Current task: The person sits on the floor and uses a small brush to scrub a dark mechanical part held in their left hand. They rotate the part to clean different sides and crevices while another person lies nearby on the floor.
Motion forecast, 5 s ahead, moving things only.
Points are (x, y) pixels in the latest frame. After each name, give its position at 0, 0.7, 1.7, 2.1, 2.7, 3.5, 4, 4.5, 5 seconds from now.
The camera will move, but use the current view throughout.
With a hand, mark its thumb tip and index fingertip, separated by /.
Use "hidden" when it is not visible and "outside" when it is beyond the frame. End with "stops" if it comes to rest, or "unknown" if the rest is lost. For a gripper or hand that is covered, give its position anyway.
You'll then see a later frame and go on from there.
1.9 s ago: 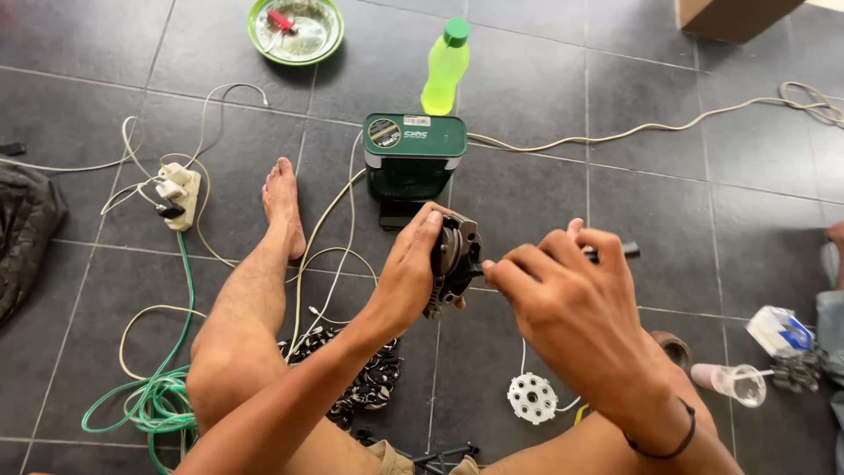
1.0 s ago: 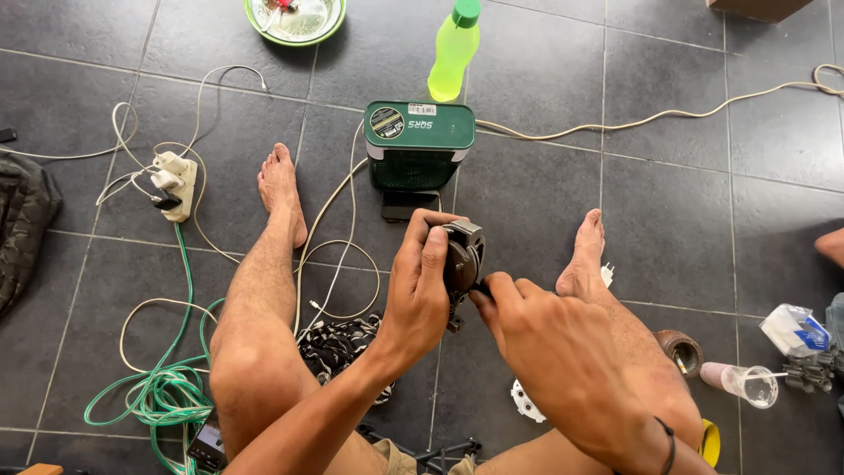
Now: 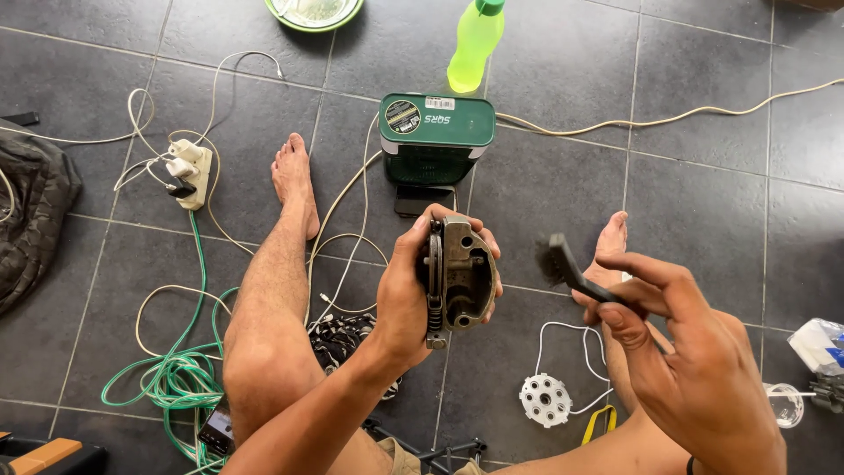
dark metal mechanical part: (458, 276) (506, 318) (504, 316) (508, 301) (523, 315) (503, 314) (485, 324) stops
small black brush: (607, 296) (673, 279) (627, 304) (642, 295) (704, 277) (611, 307) (575, 313) (577, 325) (570, 333)
left hand: (428, 214)/(473, 235) (505, 251)/(528, 278) (512, 257)/(520, 296) (500, 246)/(539, 264) (526, 270)/(547, 280) (473, 258)/(509, 267) (471, 267)/(472, 294) stops
right hand: (608, 306)/(608, 262) (573, 291)/(601, 273) (518, 319)/(566, 320) (549, 311)/(589, 297) (588, 293)/(647, 306) (548, 281)/(569, 328) (528, 297)/(555, 338) (522, 307)/(552, 353) (513, 313)/(545, 362)

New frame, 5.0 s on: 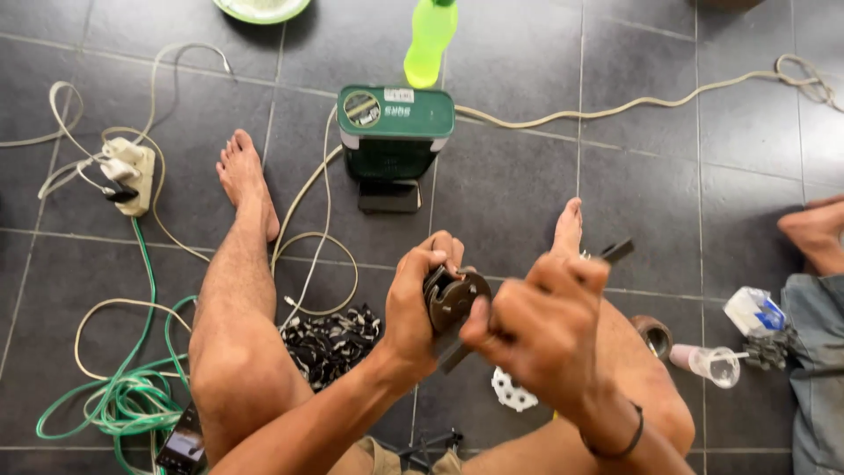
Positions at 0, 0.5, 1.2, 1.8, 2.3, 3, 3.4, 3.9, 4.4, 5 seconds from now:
small black brush: (537, 306) (536, 306) (546, 289) (553, 277) (555, 282) (528, 316) (568, 276) (565, 267) (565, 268) (543, 291)
left hand: (443, 254)/(440, 279) (445, 243)/(442, 287) (450, 243)/(450, 284) (440, 240)/(440, 280) (431, 240)/(429, 282) (431, 244)/(434, 279) (429, 241)/(432, 281) (435, 243)/(438, 281) (434, 242)/(438, 280) (441, 245)/(439, 282)
right hand: (482, 292)/(515, 337) (481, 289)/(514, 337) (495, 273)/(519, 318) (510, 259)/(531, 299) (516, 263)/(537, 308) (476, 297)/(508, 343) (523, 252)/(531, 228) (538, 234)/(551, 283) (532, 236)/(543, 272) (486, 278)/(507, 324)

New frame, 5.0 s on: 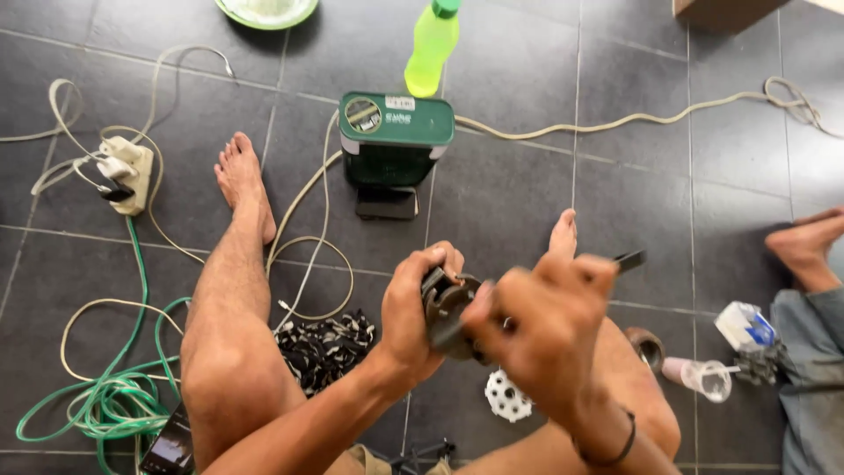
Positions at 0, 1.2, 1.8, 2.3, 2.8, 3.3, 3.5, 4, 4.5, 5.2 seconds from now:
dark metal mechanical part: (452, 314) (474, 331) (450, 355) (474, 362) (491, 348) (502, 347) (490, 340) (481, 335) (483, 340) (488, 348)
small black brush: (543, 296) (567, 291) (414, 232) (394, 240) (560, 155) (586, 314) (568, 317) (555, 320) (565, 311) (573, 308)
left hand: (442, 249)/(440, 286) (457, 265)/(456, 301) (439, 281)/(438, 318) (461, 284)/(463, 326) (476, 279)/(475, 317) (484, 277)/(485, 315) (477, 275)/(479, 308) (470, 275)/(471, 308) (466, 283)/(468, 315) (473, 284)/(473, 317)
right hand: (487, 282)/(508, 328) (510, 282)/(523, 284) (558, 208)/(562, 222) (553, 206)/(559, 221) (520, 137)/(544, 171) (534, 280)/(569, 340) (517, 291)/(548, 332) (522, 291)/(541, 327) (521, 293)/(548, 337) (534, 287)/(557, 341)

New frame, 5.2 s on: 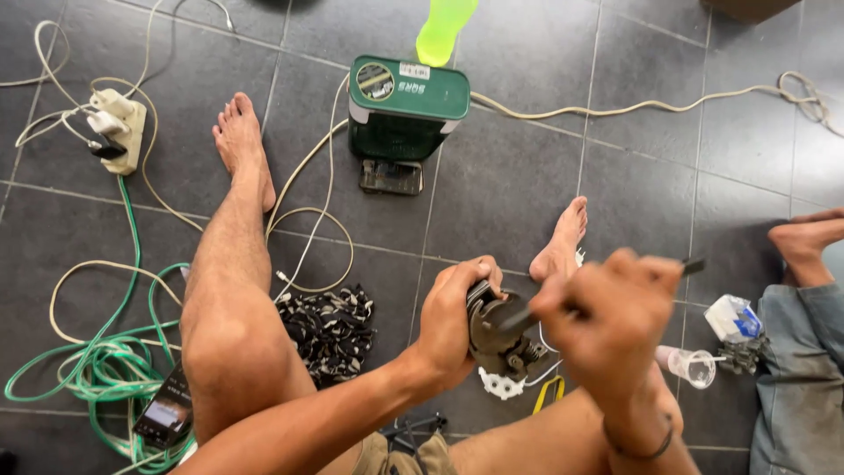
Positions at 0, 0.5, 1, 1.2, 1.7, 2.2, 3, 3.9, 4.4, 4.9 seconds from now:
dark metal mechanical part: (501, 330) (504, 330) (507, 336) (511, 333) (510, 334) (502, 327) (499, 324) (462, 329) (459, 331) (456, 320)
small black brush: (596, 294) (599, 291) (607, 293) (608, 291) (619, 288) (616, 291) (614, 295) (588, 330) (611, 324) (601, 317)
left hand: (489, 265)/(488, 298) (489, 265)/(489, 296) (493, 271)/(492, 303) (493, 270)/(493, 302) (493, 268)/(494, 301) (485, 263)/(484, 295) (483, 258)/(484, 292) (461, 265)/(457, 296) (450, 264)/(448, 295) (450, 263)/(448, 292)
right hand: (557, 270)/(577, 327) (556, 270)/(577, 326) (568, 265)/(589, 324) (553, 277)/(576, 322) (558, 277)/(578, 322) (555, 278)/(573, 321) (573, 277)/(590, 332) (547, 302)/(570, 344) (573, 294)/(587, 335) (546, 306)/(555, 335)

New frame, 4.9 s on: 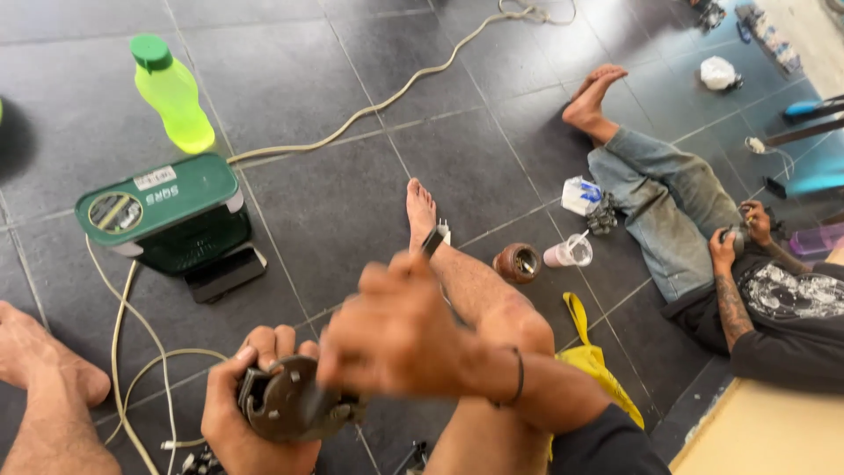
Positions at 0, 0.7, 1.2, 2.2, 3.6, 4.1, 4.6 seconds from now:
dark metal mechanical part: (287, 400) (275, 402) (270, 404) (271, 406) (294, 380) (266, 412) outside
small black brush: (376, 323) (365, 358) (363, 362) (368, 360) (373, 290) (353, 305) (240, 451)
left hand: (245, 354)/(264, 379) (250, 351)/(264, 379) (240, 353)/(256, 378) (235, 356)/(255, 382) (236, 338)/(253, 372) (182, 364)/(211, 391) outside
right hand: (313, 352)/(348, 366) (309, 365)/(346, 375) (302, 364)/(339, 366) (306, 367)/(348, 371) (324, 305)/(337, 316) (294, 320)/(331, 356) (174, 452)/outside

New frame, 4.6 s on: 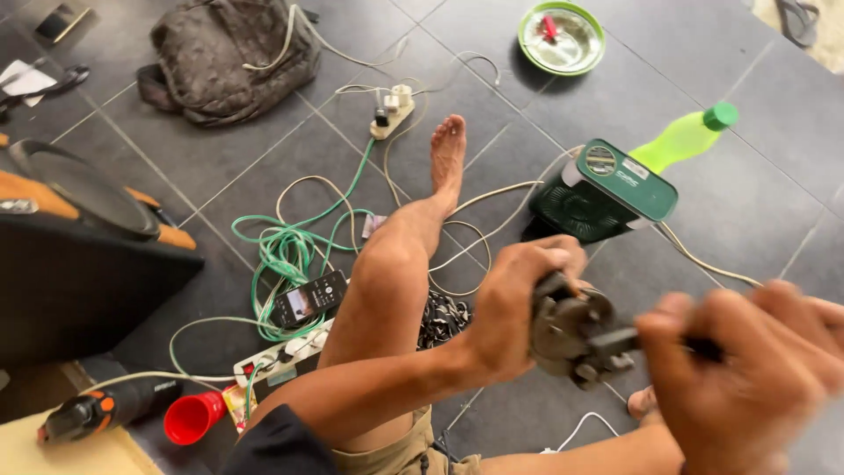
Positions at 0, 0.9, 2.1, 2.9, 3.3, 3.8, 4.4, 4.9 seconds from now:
dark metal mechanical part: (575, 331) (432, 323) (702, 364) (622, 342) (619, 340) (623, 348) (617, 341) (620, 333)
small black brush: (705, 348) (568, 281) outside (746, 370) (753, 349) (758, 351) (719, 362) (706, 377)
left hand: (565, 253)/(560, 290) (394, 245)/(402, 233) (715, 306)/(697, 328) (641, 290)/(626, 311) (632, 288)/(620, 308) (635, 294)/(624, 314) (645, 300)/(631, 320) (638, 287)/(625, 307)
right hand: (670, 305)/(680, 373) (524, 249)/(546, 319) (814, 374)/(800, 421) (711, 326)/(711, 369) (689, 313)/(687, 346) (699, 316)/(702, 355) (698, 321)/(705, 363) (683, 333)/(690, 372)

